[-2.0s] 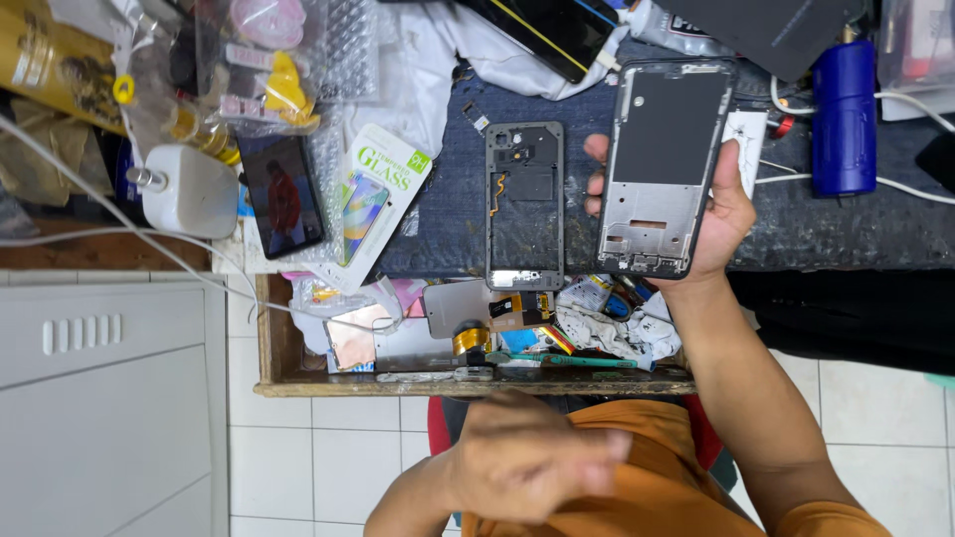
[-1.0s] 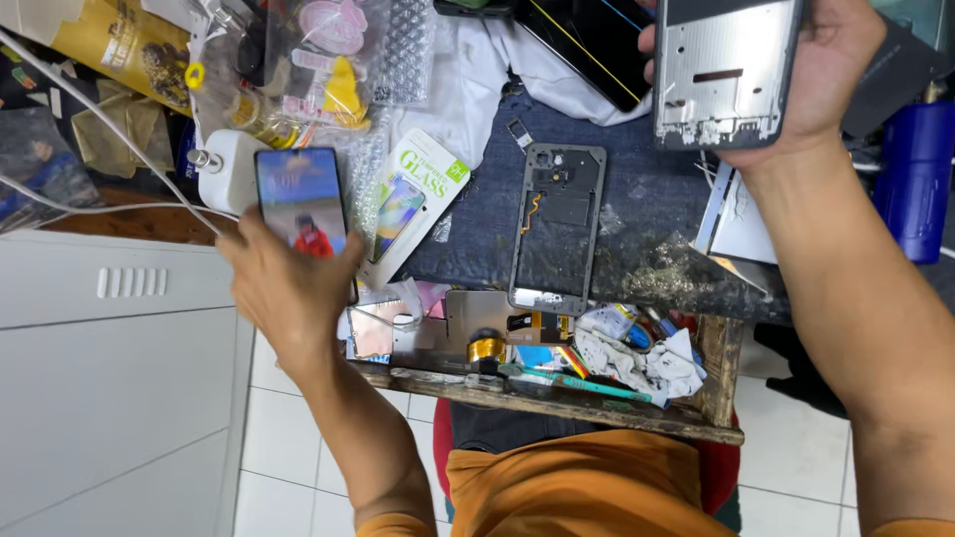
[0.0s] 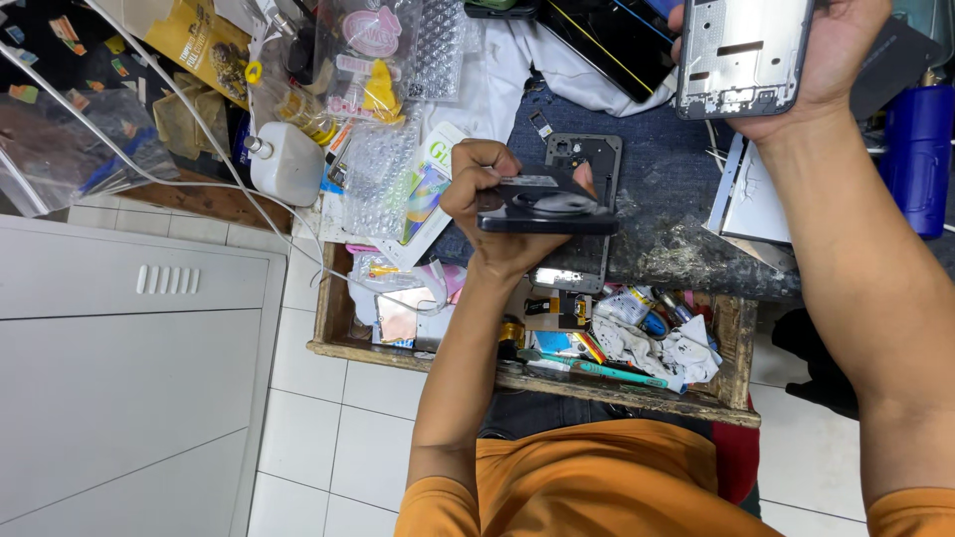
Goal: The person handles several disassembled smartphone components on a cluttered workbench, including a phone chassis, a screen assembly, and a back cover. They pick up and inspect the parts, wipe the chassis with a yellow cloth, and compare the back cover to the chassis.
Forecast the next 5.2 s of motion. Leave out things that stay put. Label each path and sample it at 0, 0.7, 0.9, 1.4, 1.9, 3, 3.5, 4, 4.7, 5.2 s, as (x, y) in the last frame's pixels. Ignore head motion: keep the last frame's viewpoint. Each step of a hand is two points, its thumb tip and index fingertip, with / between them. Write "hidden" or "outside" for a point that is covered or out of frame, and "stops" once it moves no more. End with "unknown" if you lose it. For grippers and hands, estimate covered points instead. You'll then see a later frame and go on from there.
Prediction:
phone chassis with metal plate and circuit board: (743, 45) (739, 44) (741, 41) (744, 40) (750, 44) (744, 42) (754, 39) (754, 38) (756, 34) (729, 8)
black smartphone: (546, 206) (516, 168) (498, 163) (461, 154) (442, 166) (406, 152) (425, 165) (440, 178) (420, 181) (393, 188)
left hand: (588, 170)/(494, 178) (567, 169)/(482, 151) (569, 167)/(478, 138) (521, 180)/(468, 139) (397, 144)/(469, 141) (401, 152)/(427, 141) (359, 173)/(451, 116) (372, 170)/(458, 129) (361, 202)/(456, 139) (371, 242)/(413, 150)
right hand: outside/(726, 2) outside/(730, 4) outside/(732, 3) outside outside/(724, 2) outside/(727, 8) outside/(726, 9) outside/(725, 14) outside/(729, 6) outside

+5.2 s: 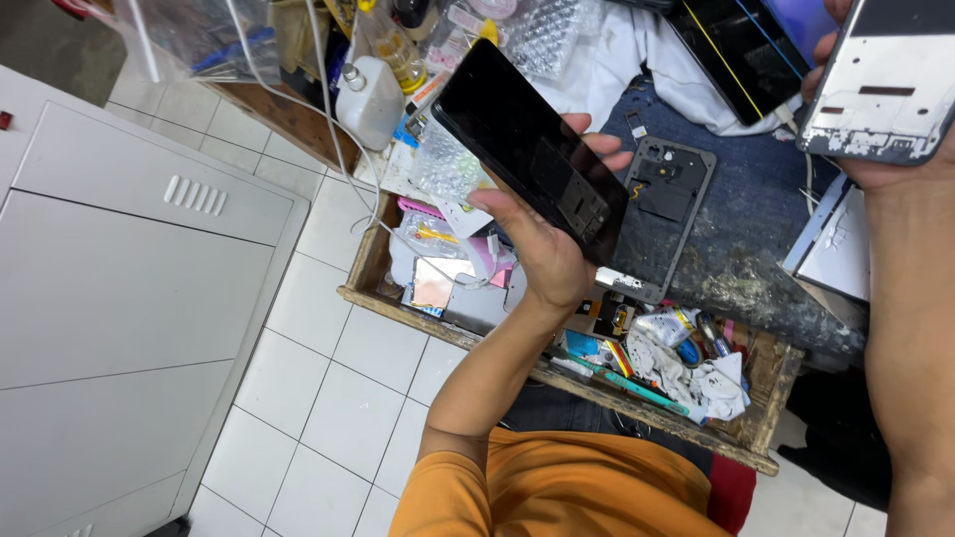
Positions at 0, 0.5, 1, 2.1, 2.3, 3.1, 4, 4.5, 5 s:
phone chassis with metal plate and circuit board: (886, 67) (895, 61) (912, 46) (888, 67) (882, 67) (880, 74) (922, 46) (937, 36) (931, 78)
black smartphone: (531, 149) (536, 152) (503, 182) (516, 225) (511, 228) (523, 247) (491, 140) (474, 117) (556, 112)
left hand: (474, 199)/(541, 119) (510, 188)/(532, 122) (578, 200)/(472, 169) (579, 255)/(550, 136) (571, 260)/(546, 138) (594, 257)/(485, 210) (443, 136)/(476, 112) (459, 122)/(477, 110) (468, 153)/(471, 127)
right hand: (921, 36)/(868, 45) (922, 32)/(871, 37) outside/(896, 22) (919, 27)/(877, 27) (915, 26)/(877, 30) (917, 20)/(876, 25) outside outside outside

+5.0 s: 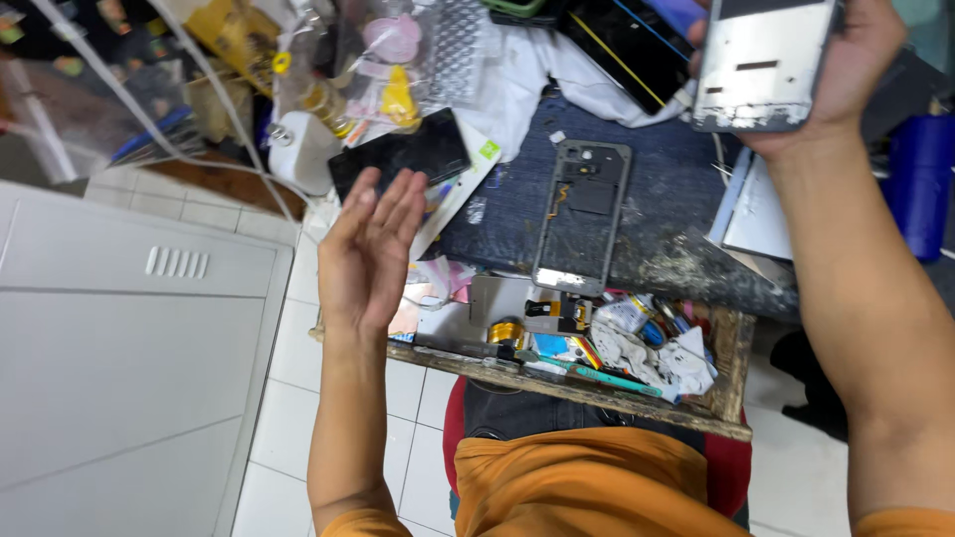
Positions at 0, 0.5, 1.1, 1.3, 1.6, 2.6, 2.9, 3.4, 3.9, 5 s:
phone chassis with metal plate and circuit board: (764, 52) (620, 91) (605, 197) (617, 196) stops
clear plastic bag with pink stickers: (385, 67) (385, 67) (411, 38) (558, 64) (639, 52) (649, 68) (623, 64) outside outside outside
small yellow cloth: (398, 98) (398, 98) (409, 74) (511, 93) (588, 60) (649, 58) (665, 51) (720, 4) (851, 420) hidden
left hand: (374, 198)/(379, 173) (440, 126)/(384, 84) (444, 83)/outside (522, 118)/outside (598, 104)/outside (606, 117)/outside (547, 89)/(570, 6) (418, 10)/(376, 41) (417, 42)/(357, 31) (484, 305)/(470, 287)
right hand: outside (634, 129)/(633, 73) (599, 155)/(597, 97) (670, 78)/(640, 46) (703, 67)/(676, 44) (677, 91)/(677, 64) (696, 77)/(697, 75) (749, 31)/(739, 22) (873, 365)/(879, 330) (568, 468)/(580, 466)

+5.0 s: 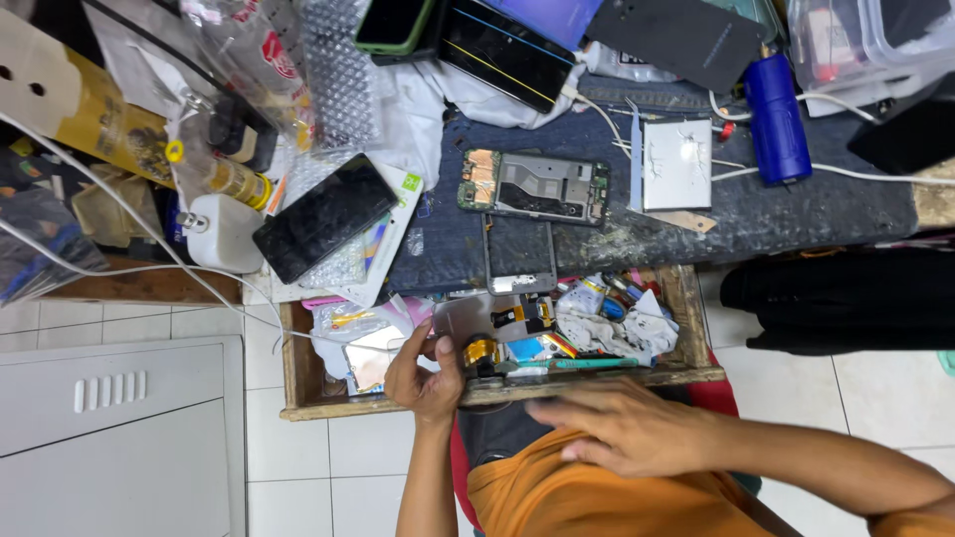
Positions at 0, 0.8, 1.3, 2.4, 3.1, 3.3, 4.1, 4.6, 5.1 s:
phone chassis with metal plate and circuit board: (534, 188) (522, 189) (506, 58) (471, 220) (474, 218) (475, 220) (460, 218) (456, 216) (444, 208)
left hand: (443, 332)/(424, 319) (430, 303)/(412, 290) (413, 23)/(519, 9) (395, 190)/(508, 180) (415, 190)/(514, 189) (418, 191)/(514, 192) (384, 185)/(485, 171) (388, 185)/(485, 177) (376, 186)/(475, 175)
right hand: (570, 458)/(581, 452) (550, 234)/(529, 145) (518, 101)/(545, 23) (506, 156)/(491, 121) (506, 169)/(498, 150) (503, 174)/(496, 158) (497, 134)/(488, 85) (480, 182)/(458, 119) (510, 288)/(441, 124)

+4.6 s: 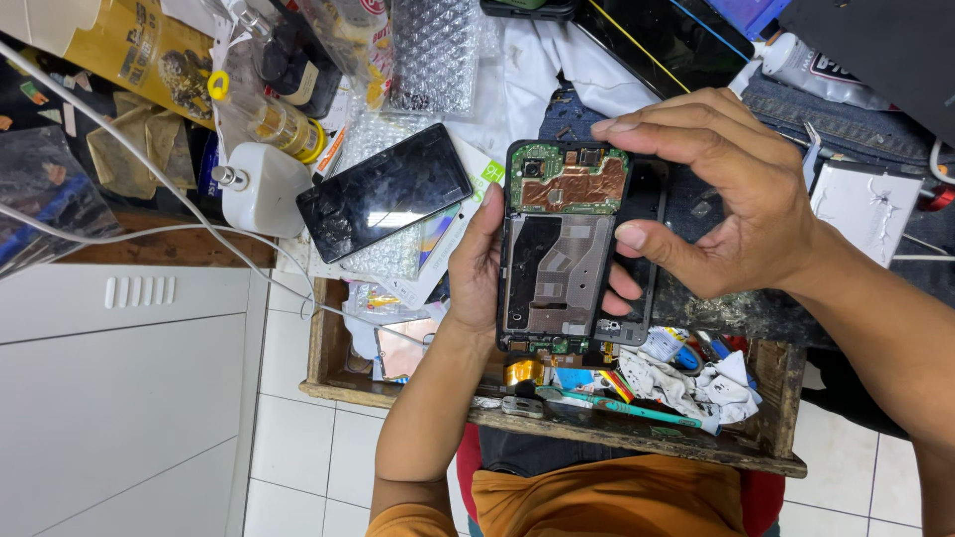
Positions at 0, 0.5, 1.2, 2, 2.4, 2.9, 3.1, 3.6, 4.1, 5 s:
phone chassis with metal plate and circuit board: (561, 246) (540, 237) (604, 154) (618, 145) (564, 183) (587, 200) (589, 199) (563, 167) (570, 167) (548, 139)
left hand: (484, 184)/(606, 202) (469, 180)/(597, 198) (580, 271)/(578, 176) (571, 291)/(578, 171) (595, 290)/(577, 162) (617, 285)/(579, 151) (625, 295)/(570, 152) (532, 204)/(503, 145) (493, 209)/(510, 154) (438, 184)/(542, 148)
right hand: (616, 225)/(619, 139) (608, 360)/(608, 151) (633, 290)/(722, 80) (648, 298)/(744, 77) (607, 343)/(676, 122) (603, 348)/(676, 139) (600, 349)/(665, 158) (592, 301)/(695, 121) (605, 297)/(722, 117) unknown

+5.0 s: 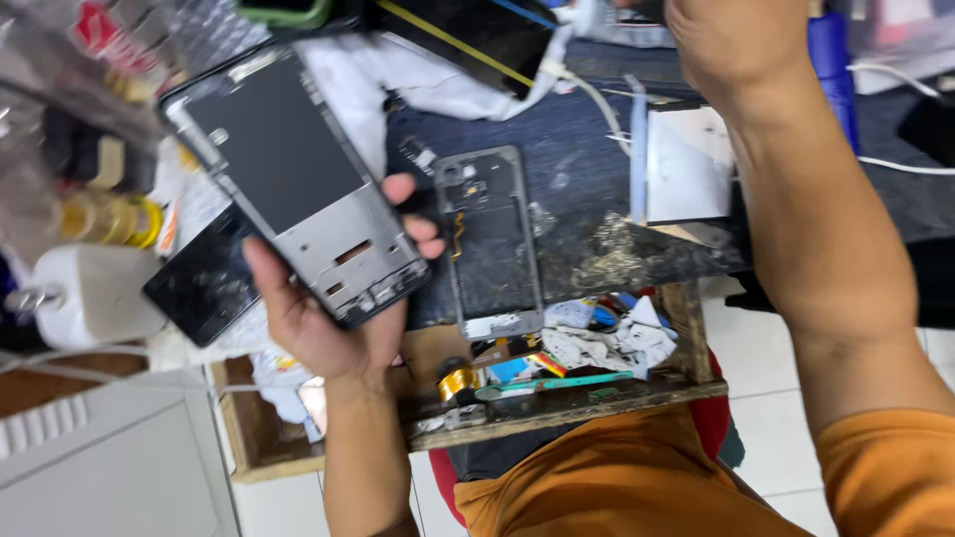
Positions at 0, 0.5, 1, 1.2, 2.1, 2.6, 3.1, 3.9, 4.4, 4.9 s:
phone chassis with metal plate and circuit board: (295, 182) (321, 174) (382, 188) (448, 189) (547, 162) (543, 208) (548, 242) stops
grey phone inner frame with orange flex cable: (489, 243) (489, 243) (489, 243) (489, 243) (434, 228) (410, 197) (451, 202) (394, 181) stops
dark grey phone back cover: (666, 3) (666, 3) (666, 3) (666, 3) (666, 3) (666, 3) (666, 3) (484, 170) (480, 183) (501, 198)
left hand: (239, 245)/(344, 174) (257, 239)/(357, 167) (312, 227)/(409, 176) (395, 228)/(440, 184) (408, 250)/(358, 199) (384, 222)/(320, 186) (424, 226)/(370, 190) (460, 260)/(428, 197) (456, 256)/(438, 210) (467, 264)/(454, 220)

